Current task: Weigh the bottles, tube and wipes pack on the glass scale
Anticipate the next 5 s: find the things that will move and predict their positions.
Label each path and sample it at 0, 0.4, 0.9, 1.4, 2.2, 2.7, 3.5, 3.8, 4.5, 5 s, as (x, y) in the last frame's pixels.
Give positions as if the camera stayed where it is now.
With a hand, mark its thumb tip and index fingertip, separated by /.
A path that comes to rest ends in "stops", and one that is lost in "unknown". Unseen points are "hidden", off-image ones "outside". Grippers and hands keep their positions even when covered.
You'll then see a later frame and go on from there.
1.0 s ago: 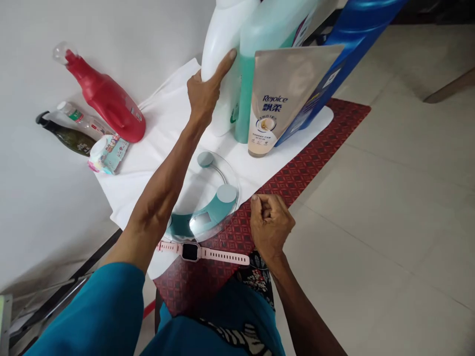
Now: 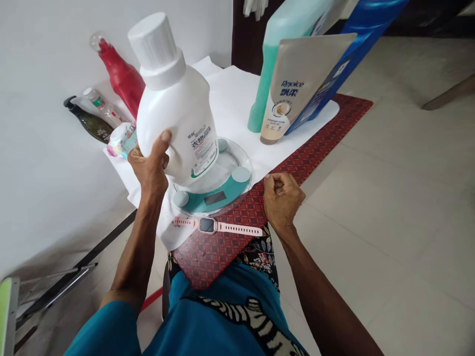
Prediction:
white detergent bottle: (177, 117) (186, 117) (190, 116) (190, 116) (119, 110) (111, 130) (122, 101) stops
beige Rejoice tube: (295, 87) (295, 87) (295, 87) (295, 87) (295, 87) (295, 87) (295, 87) (291, 76) (186, 103) (189, 127)
left hand: (167, 126)/(153, 151) (160, 145)/(157, 154) (136, 193)/(138, 198) (154, 169)/(156, 169) (106, 122)/(113, 147) (104, 128)/(106, 144) (317, 98)/(273, 71) (310, 95)/(276, 76) (218, 125)/(178, 105) (216, 148)/(181, 127)
right hand: (268, 176)/(267, 184) (267, 170)/(268, 179) (251, 145)/(251, 154) (253, 146)/(253, 155) (251, 144)/(252, 153) (252, 140)/(251, 151) (251, 144)/(247, 149) (252, 147)/(246, 150) (250, 142)/(252, 151) (251, 143)/(254, 152)

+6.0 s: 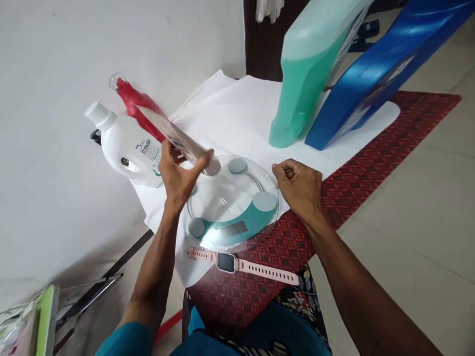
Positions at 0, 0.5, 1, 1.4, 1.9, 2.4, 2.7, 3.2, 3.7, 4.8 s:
beige Rejoice tube: (180, 141) (164, 124) (154, 113) stops
translucent bottle of green liquid: (312, 64) (312, 64) (312, 64) (312, 64) (292, 56) (194, 105) (186, 149) (193, 153) (193, 147) (173, 113)

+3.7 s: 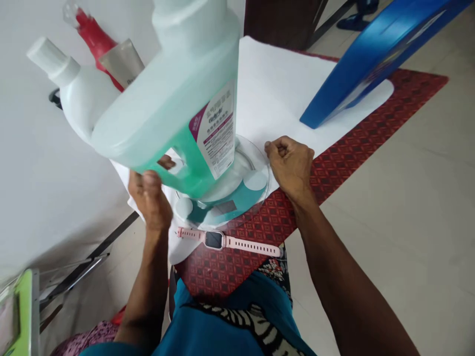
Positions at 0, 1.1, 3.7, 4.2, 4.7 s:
translucent bottle of green liquid: (182, 109) (155, 73) (154, 96) stops
blue shampoo bottle: (375, 57) (375, 57) (156, 167) (154, 168) (141, 144)
left hand: (146, 163)/(164, 174) (134, 65)/(141, 89) (164, 151)/(171, 159) (166, 154)/(170, 161) (162, 155)/(168, 163)
right hand: (267, 143)/(269, 154) (269, 138)/(271, 151) (182, 179)/(203, 149) (192, 195)/(225, 150) (190, 134)/(218, 119)

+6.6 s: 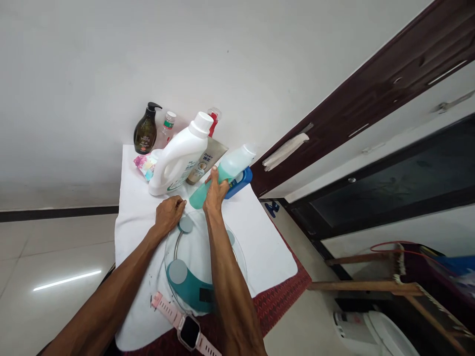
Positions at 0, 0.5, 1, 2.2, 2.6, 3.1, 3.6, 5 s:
white detergent bottle: (180, 158) (180, 158) (180, 158) (180, 158) (180, 158) (180, 158) (180, 158) (219, 169)
translucent bottle of green liquid: (230, 175) (238, 178) (277, 212) (253, 240) (240, 232) (327, 249) (325, 244) (348, 254)
left hand: (184, 202)/(183, 209) (184, 203)/(183, 210) (184, 203)/(182, 206) (184, 203)/(181, 206) (186, 202)/(183, 205) (192, 204)/(187, 206) (196, 203)/(187, 206) (221, 185)/(202, 187)

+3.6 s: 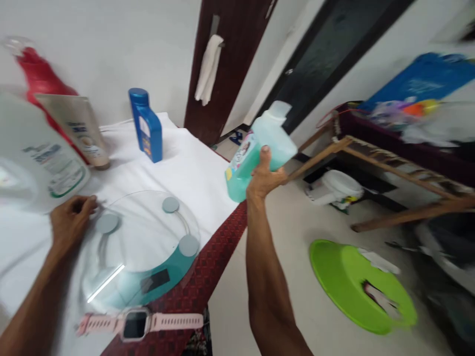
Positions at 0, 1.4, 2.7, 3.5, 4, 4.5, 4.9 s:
white detergent bottle: (36, 158) outside (137, 203) (235, 135) (233, 143) stops
translucent bottle of green liquid: (258, 153) (269, 152) stops
left hand: (99, 198)/(96, 205) outside (117, 236)/(79, 256) (242, 125)/(226, 142) (228, 138)/(216, 152) (167, 127)/(140, 113) (150, 129)/(138, 121)
right hand: (268, 144)/(261, 161) (220, 216)/(222, 226) (223, 214)/(223, 225) (224, 214)/(221, 221) (224, 215)/(224, 227) stops

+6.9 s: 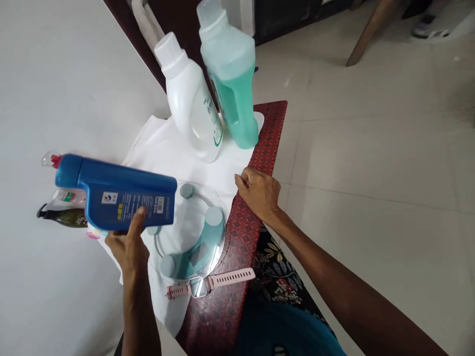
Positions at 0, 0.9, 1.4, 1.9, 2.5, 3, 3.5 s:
beige Rejoice tube: (95, 181) (95, 181) (90, 182) (98, 196) (117, 228) (135, 223) (141, 217)
blue shampoo bottle: (120, 196) (172, 122) (171, 127) stops
left hand: (144, 205)/(134, 204) (189, 140)/(178, 141) (114, 176)/(84, 180) unknown

